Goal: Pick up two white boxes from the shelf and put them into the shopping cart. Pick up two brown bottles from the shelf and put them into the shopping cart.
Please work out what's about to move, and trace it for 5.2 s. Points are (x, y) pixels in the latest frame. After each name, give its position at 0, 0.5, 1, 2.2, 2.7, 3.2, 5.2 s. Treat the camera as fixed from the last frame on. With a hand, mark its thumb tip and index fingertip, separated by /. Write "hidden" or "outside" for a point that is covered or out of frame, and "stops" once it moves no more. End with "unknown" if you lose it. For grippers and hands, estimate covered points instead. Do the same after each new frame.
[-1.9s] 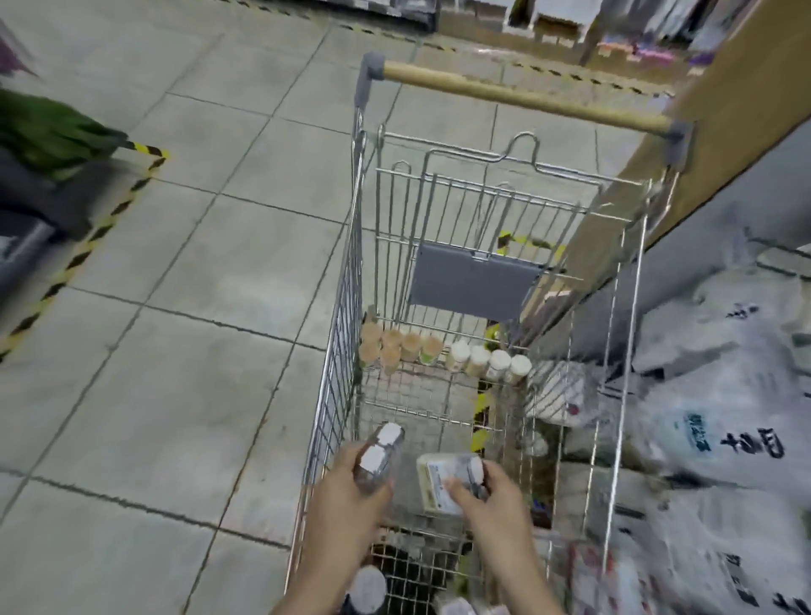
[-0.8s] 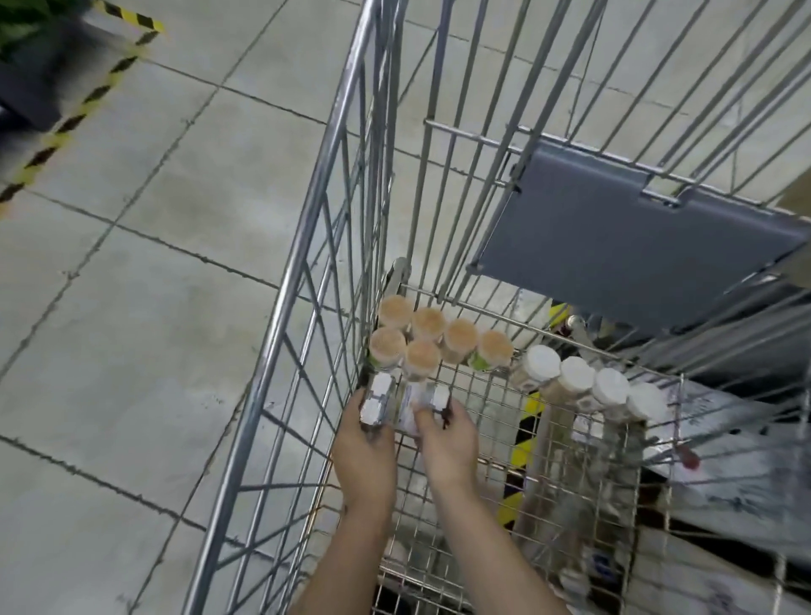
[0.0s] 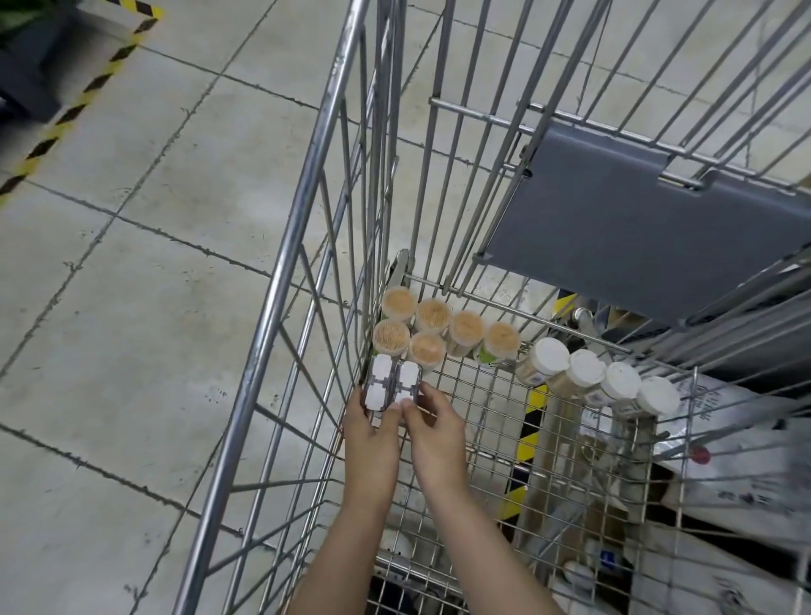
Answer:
clear box with white flip lids: (407, 384) (408, 387) (400, 385) (392, 393) stops
left hand: (396, 401)/(385, 374) (383, 406)/(372, 390) (374, 427)/(366, 397) unknown

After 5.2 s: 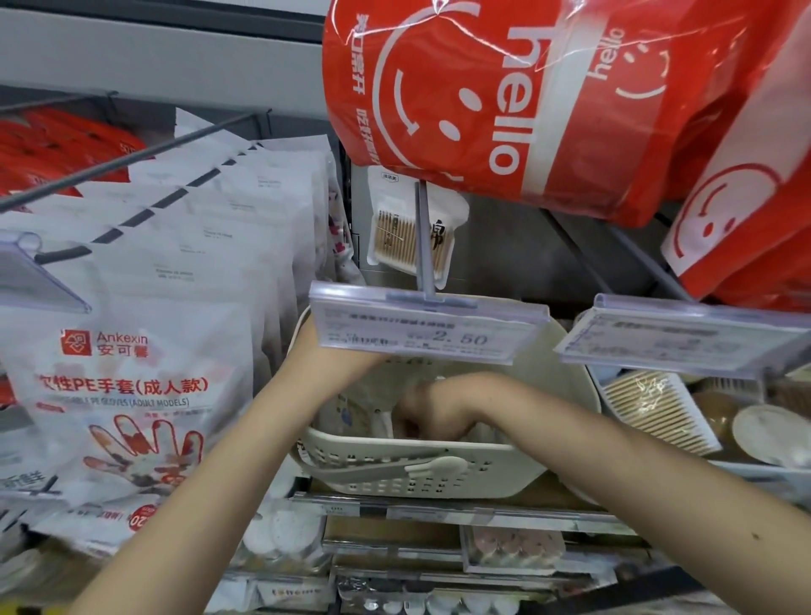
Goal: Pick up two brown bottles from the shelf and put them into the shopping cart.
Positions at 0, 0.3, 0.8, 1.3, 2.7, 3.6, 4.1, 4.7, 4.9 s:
toothpick bottle with white cap: hidden hidden (358, 386) (154, 603) hidden outside outside outside outside
toothpick bottle with white cap and label: hidden (446, 400) (543, 427) (369, 601) outside outside outside outside outside
left hand: (389, 338)/(362, 339) (417, 335)/(411, 320) (376, 435)/(352, 354) outside/(116, 560) unknown
right hand: (425, 450)/(410, 446) (446, 426)/(418, 364) (501, 456)/(494, 345) outside/(345, 549) outside outside outside outside outside

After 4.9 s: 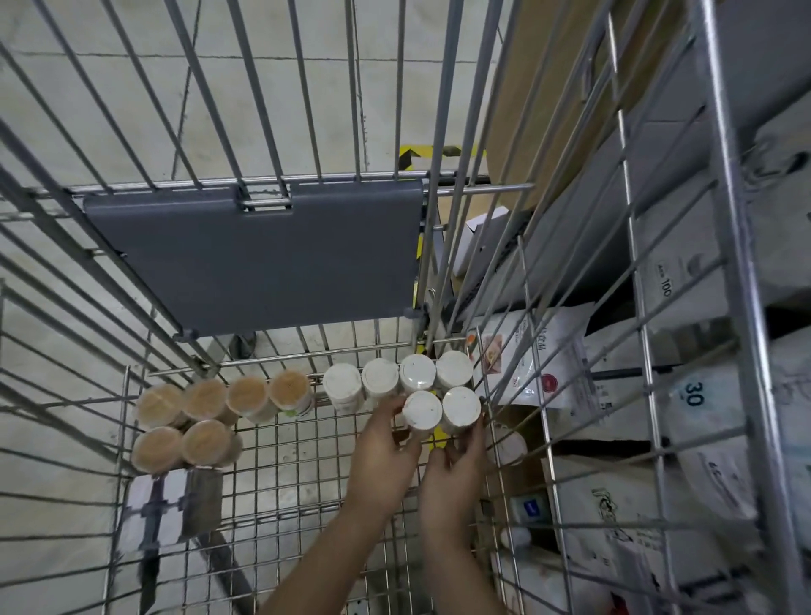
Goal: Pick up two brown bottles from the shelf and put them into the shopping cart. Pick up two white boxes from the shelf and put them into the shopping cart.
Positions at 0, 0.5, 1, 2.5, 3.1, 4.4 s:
left hand: (425, 427)/(415, 394) (371, 472)/(371, 443) outside unknown
right hand: (438, 446)/(476, 409) (433, 486)/(434, 460) outside unknown

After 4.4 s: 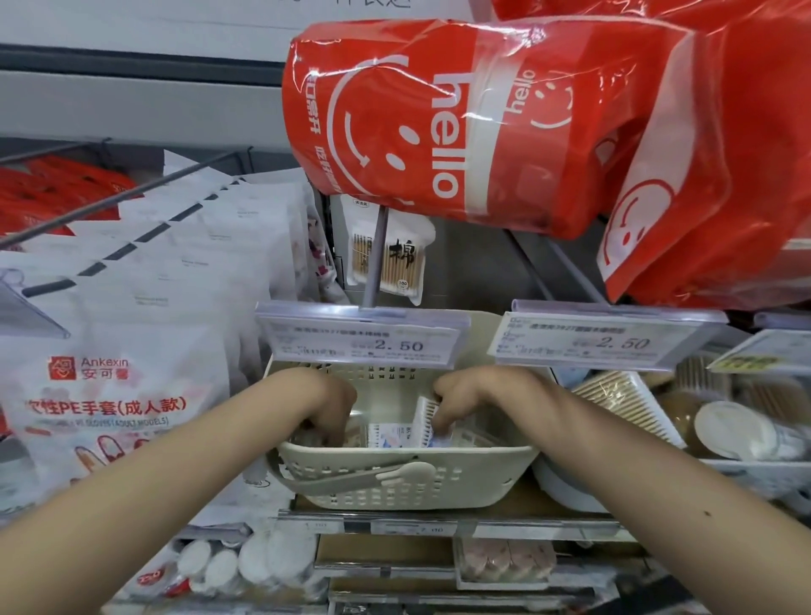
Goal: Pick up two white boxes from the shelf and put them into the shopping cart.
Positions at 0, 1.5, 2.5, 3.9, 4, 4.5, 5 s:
white cotton swab pack: (387, 436) (403, 380) outside outside outside outside outside
white cotton swab pack: (427, 421) (464, 380) outside outside outside outside outside
left hand: (336, 448)/(330, 425) (405, 389)/(407, 357) outside outside outside outside outside
right hand: (431, 433)/(439, 414) (484, 378)/(468, 352) outside outside outside outside outside

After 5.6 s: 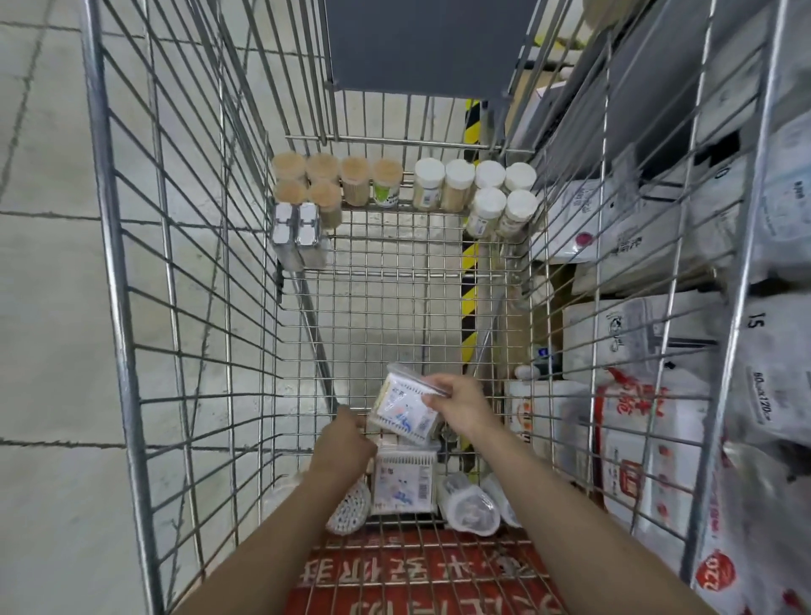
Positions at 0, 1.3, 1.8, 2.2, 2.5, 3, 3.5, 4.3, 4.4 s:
left hand: (368, 440)/(364, 426) (356, 452)/(356, 439) outside unknown
right hand: (425, 399)/(422, 382) (443, 450)/(441, 436) outside unknown

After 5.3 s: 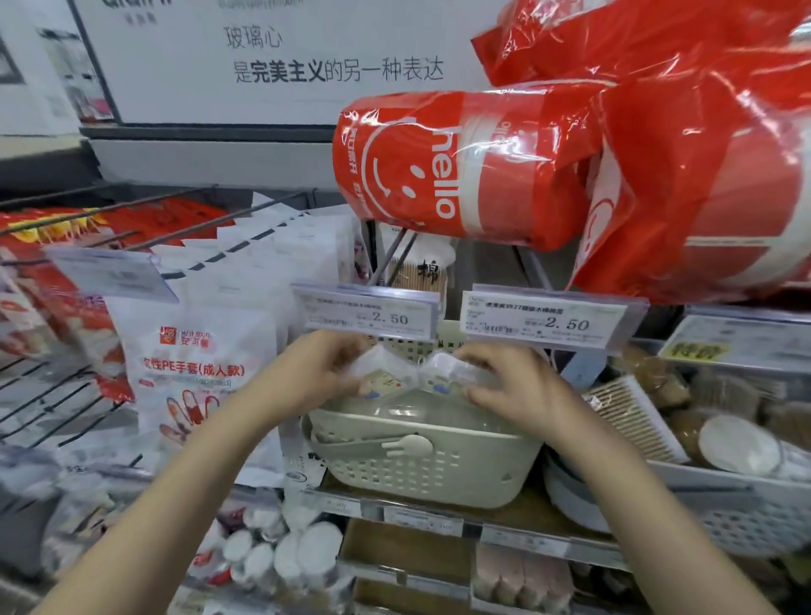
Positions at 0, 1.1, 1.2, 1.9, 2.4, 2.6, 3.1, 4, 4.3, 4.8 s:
white plastic box with blue and yellow label: (380, 374) outside outside outside outside outside outside outside outside outside
white plastic box with blue and yellow label: (454, 375) outside outside outside outside outside outside hidden hidden hidden
left hand: (370, 392)/(381, 366) outside outside outside outside outside outside outside outside outside
right hand: (466, 391)/(450, 365) outside outside outside outside outside outside outside outside outside

